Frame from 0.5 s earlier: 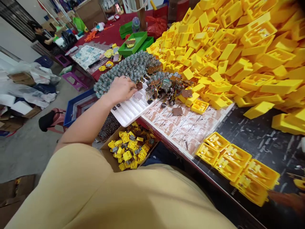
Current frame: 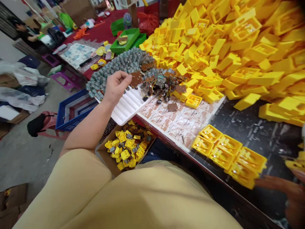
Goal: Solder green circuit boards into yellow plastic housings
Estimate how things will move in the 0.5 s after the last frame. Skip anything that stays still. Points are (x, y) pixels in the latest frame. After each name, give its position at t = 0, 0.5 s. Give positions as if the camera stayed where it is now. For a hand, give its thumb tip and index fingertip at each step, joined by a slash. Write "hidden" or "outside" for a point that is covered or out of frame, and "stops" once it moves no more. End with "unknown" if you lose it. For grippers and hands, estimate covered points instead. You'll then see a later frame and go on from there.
green and brown circuit board: (136, 79) (253, 156)
left hand: (132, 76)/(128, 82) (249, 139)/(235, 147)

